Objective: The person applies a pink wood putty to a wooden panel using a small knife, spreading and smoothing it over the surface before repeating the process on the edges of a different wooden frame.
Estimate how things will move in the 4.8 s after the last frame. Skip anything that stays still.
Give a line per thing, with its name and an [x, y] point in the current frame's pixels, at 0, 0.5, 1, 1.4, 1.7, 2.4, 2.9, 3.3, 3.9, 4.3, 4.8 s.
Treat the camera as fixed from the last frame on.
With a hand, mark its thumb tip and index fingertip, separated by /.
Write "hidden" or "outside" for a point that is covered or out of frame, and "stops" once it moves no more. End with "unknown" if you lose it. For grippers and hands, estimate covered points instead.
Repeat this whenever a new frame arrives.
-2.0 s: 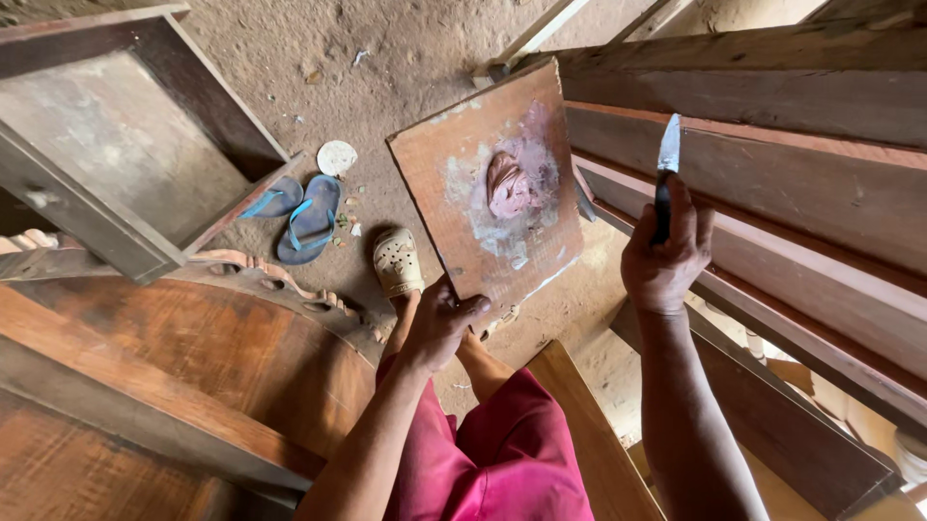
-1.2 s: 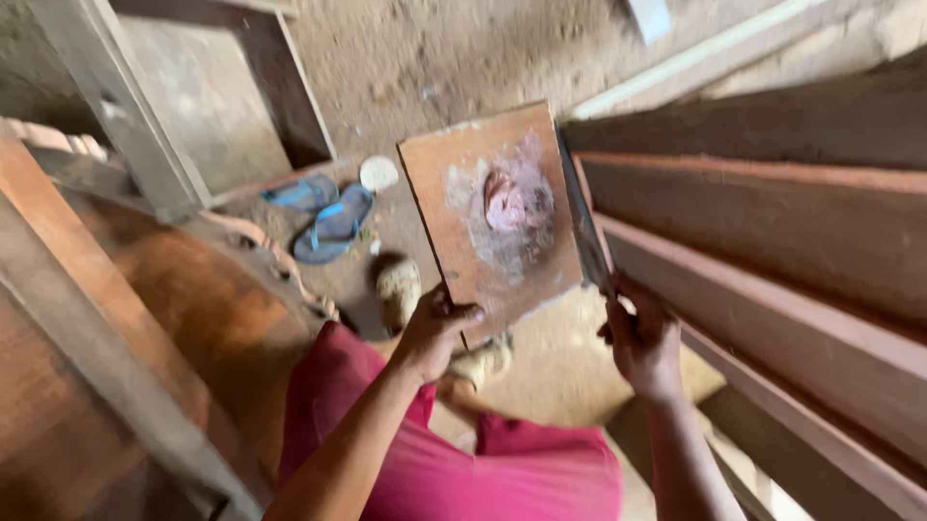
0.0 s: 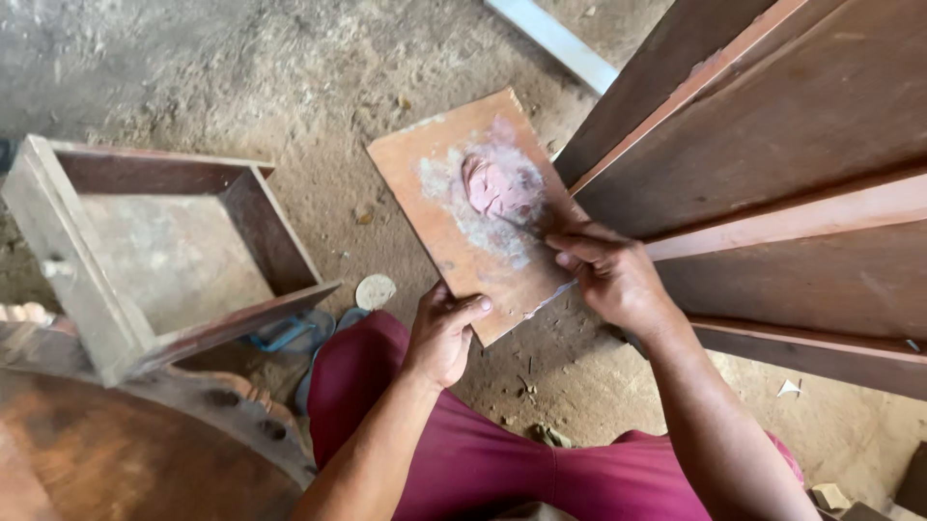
wooden board with pink putty: [485, 210] [443, 154] [427, 81] [434, 80] [435, 82] [453, 80] [454, 80] [462, 81] [470, 82] [459, 85] [462, 88]
small knife with black handle: [539, 234] [639, 286] [691, 188] [698, 178] [687, 176] [664, 176] [689, 177] [664, 186] [672, 177] [646, 194] [665, 192]
left hand: [486, 307]/[479, 278] [457, 245]/[453, 238] [461, 154]/[448, 135] [463, 152]/[453, 132] [465, 152]/[458, 132] [478, 151]/[470, 131] [478, 153]/[470, 133] [483, 153]/[477, 135] [494, 153]/[491, 145] [483, 151]/[478, 139] [484, 155]/[478, 139]
right hand: [562, 252]/[551, 236] [654, 310]/[647, 289] [711, 223]/[706, 202] [716, 218]/[703, 190] [699, 227]/[691, 191] [671, 226]/[677, 184] [717, 223]/[702, 183] [667, 244]/[669, 195] [688, 229]/[683, 189] [659, 257]/[656, 203] [707, 234]/[670, 193]

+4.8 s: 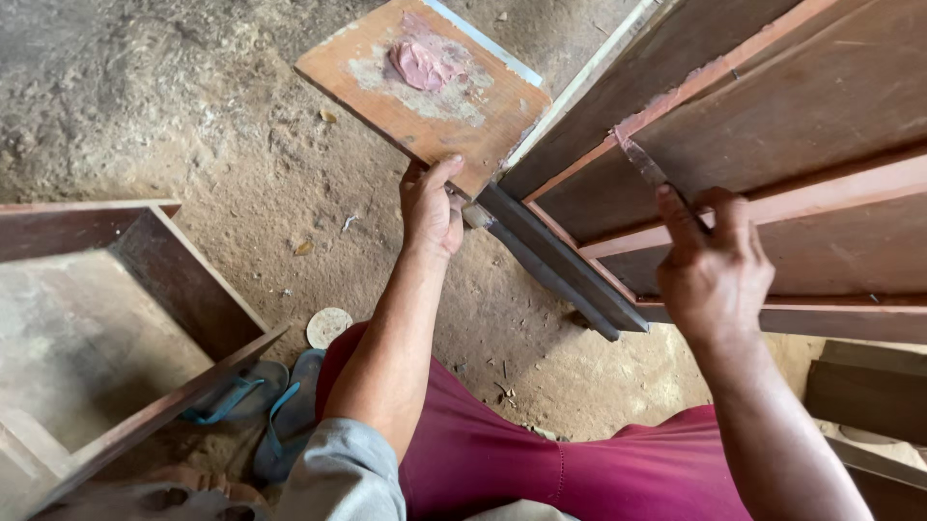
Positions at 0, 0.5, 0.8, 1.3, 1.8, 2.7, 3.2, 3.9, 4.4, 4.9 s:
wooden board with pink putty: [427, 93] [431, 87] [419, 91] [429, 98] [424, 93] [418, 102] [415, 100] [412, 96] [414, 97] [408, 101]
small knife with black handle: [660, 184] [633, 187] [701, 158] [655, 188] [626, 188] [699, 154] [634, 195] [641, 183] [610, 195] [635, 189]
left hand: [459, 162]/[448, 146] [456, 157]/[446, 141] [448, 159]/[437, 145] [452, 163]/[439, 143] [455, 157]/[443, 143] [447, 162]/[436, 147] [446, 173]/[434, 159] [443, 158]/[430, 146] stops
right hand: [704, 220]/[667, 185] [652, 246]/[633, 192] [721, 210]/[713, 174] [673, 242]/[670, 194] [641, 246]/[641, 192] [709, 222]/[714, 164] [654, 248]/[645, 206] [669, 223]/[653, 191] [628, 245]/[620, 201] [668, 236]/[646, 196]

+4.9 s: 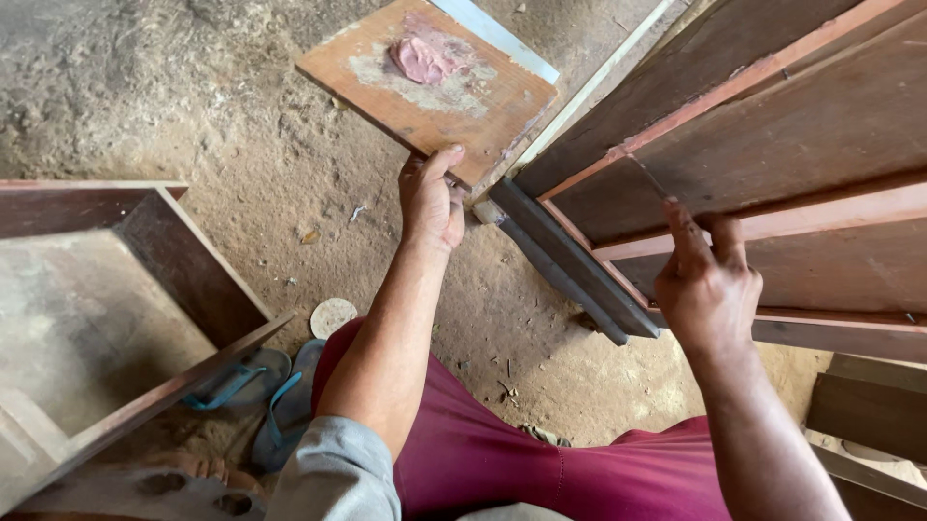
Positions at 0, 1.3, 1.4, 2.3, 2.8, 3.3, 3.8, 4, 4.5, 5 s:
wooden board with pink putty: [430, 87] [433, 90] [425, 95] [424, 147] [475, 175] [469, 170] [434, 133] [430, 144] [429, 138] [427, 137]
small knife with black handle: [662, 192] [622, 212] [636, 213] [582, 216] [551, 218] [538, 202] [647, 211] [642, 206] [620, 209] [632, 202]
left hand: [456, 147]/[447, 139] [454, 156]/[445, 148] [448, 156]/[439, 143] [437, 221]/[425, 204] [453, 271]/[448, 245] [452, 267]/[450, 241] [440, 236]/[437, 217] [438, 227]/[432, 210] [441, 221]/[437, 207] [444, 221]/[441, 205]
right hand: [693, 243]/[673, 201] [628, 257]/[632, 220] [640, 251]/[643, 218] unknown

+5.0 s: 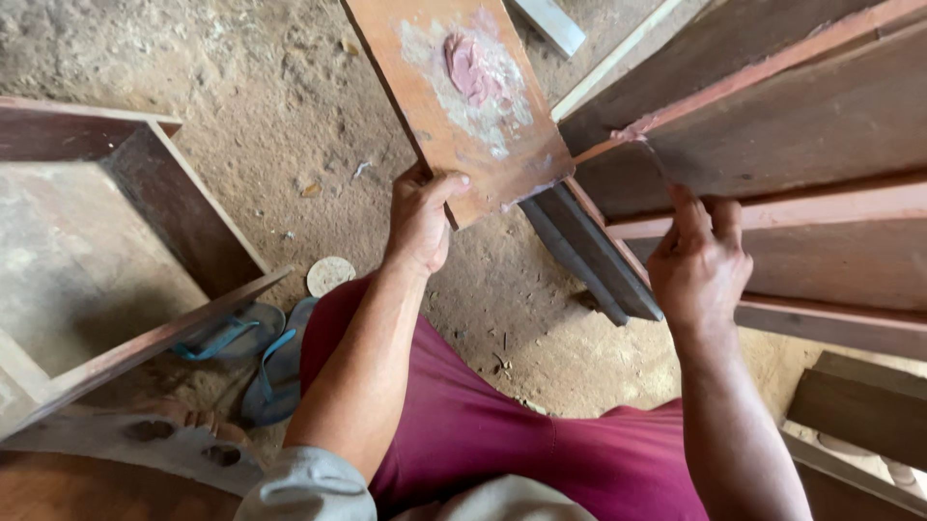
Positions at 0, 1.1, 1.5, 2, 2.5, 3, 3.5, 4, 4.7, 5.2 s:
wooden board with pink putty: [456, 91] [459, 103] [471, 105] [470, 109] [467, 113] [472, 121] [469, 117] [480, 124] [450, 118] [434, 120]
small knife with black handle: [668, 181] [627, 198] [658, 192] [615, 196] [616, 194] [639, 193] [675, 179] [633, 196] [614, 199] [595, 200]
left hand: [466, 185]/[464, 168] [462, 186]/[461, 182] [471, 184]/[471, 176] [470, 185]/[470, 179] [468, 187]/[467, 183] [471, 192]/[471, 184] [466, 188]/[465, 183] [471, 184]/[474, 177] [450, 173]/[449, 154] [449, 169]/[446, 153]
right hand: [682, 220]/[673, 194] [635, 233]/[637, 199] [666, 234]/[663, 200] [618, 236]/[626, 204] [620, 232]/[627, 202] [638, 233]/[653, 202] [670, 227]/[676, 192] [644, 235]/[656, 194] [617, 243]/[632, 199] [602, 243]/[610, 201]

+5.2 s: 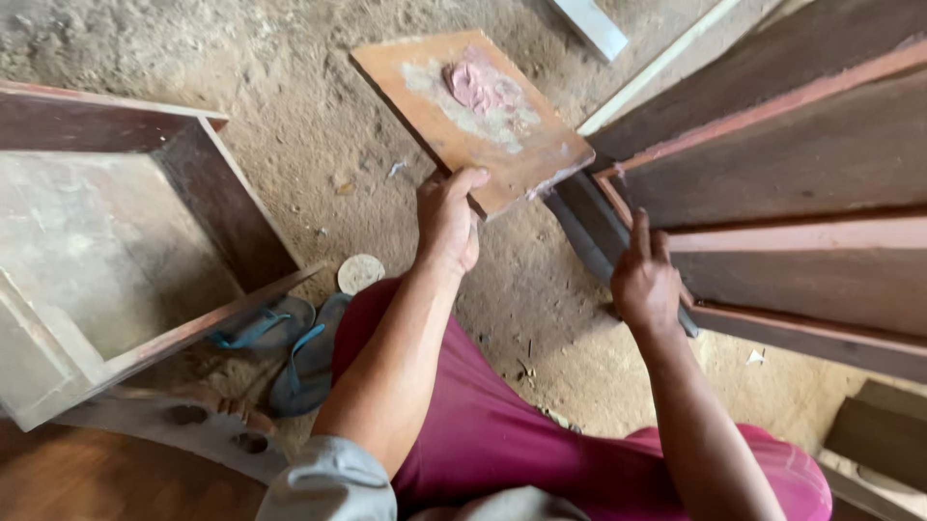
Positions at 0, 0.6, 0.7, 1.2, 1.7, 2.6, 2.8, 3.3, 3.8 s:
wooden board with pink putty: [475, 119] [487, 114] [484, 112] [469, 111] [474, 109] [482, 90] [475, 92] [473, 90] [481, 100]
small knife with black handle: [633, 207] [583, 260] [598, 267] [790, 211] outside outside outside outside outside
left hand: [487, 169]/[485, 152] [491, 157]/[496, 146] [487, 161]/[495, 152] [473, 161]/[467, 147] [483, 150]/[476, 149] [501, 132]/[495, 122] [495, 131]/[489, 122] [494, 132]/[490, 124] [503, 132]/[498, 124]
right hand: [637, 252]/[649, 209] [606, 305]/[603, 275] [612, 313]/[613, 283] [783, 256]/[799, 225] outside outside outside outside outside

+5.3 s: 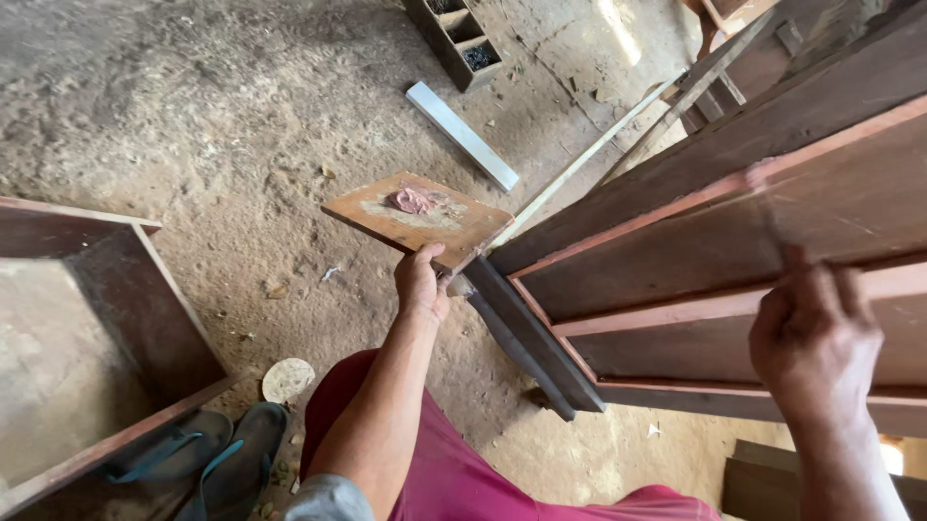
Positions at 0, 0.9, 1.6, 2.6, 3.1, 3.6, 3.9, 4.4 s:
small knife with black handle: [779, 239] [644, 240] [649, 238] [635, 238] [605, 247] [603, 244] [616, 251] [599, 252]
right hand: [805, 282]/[795, 253] [659, 278]/[650, 245] [668, 290]/[653, 242] [661, 292]/[646, 245] [617, 299]/[614, 251] [620, 288]/[613, 248] [629, 294]/[623, 257] [618, 294]/[612, 253]

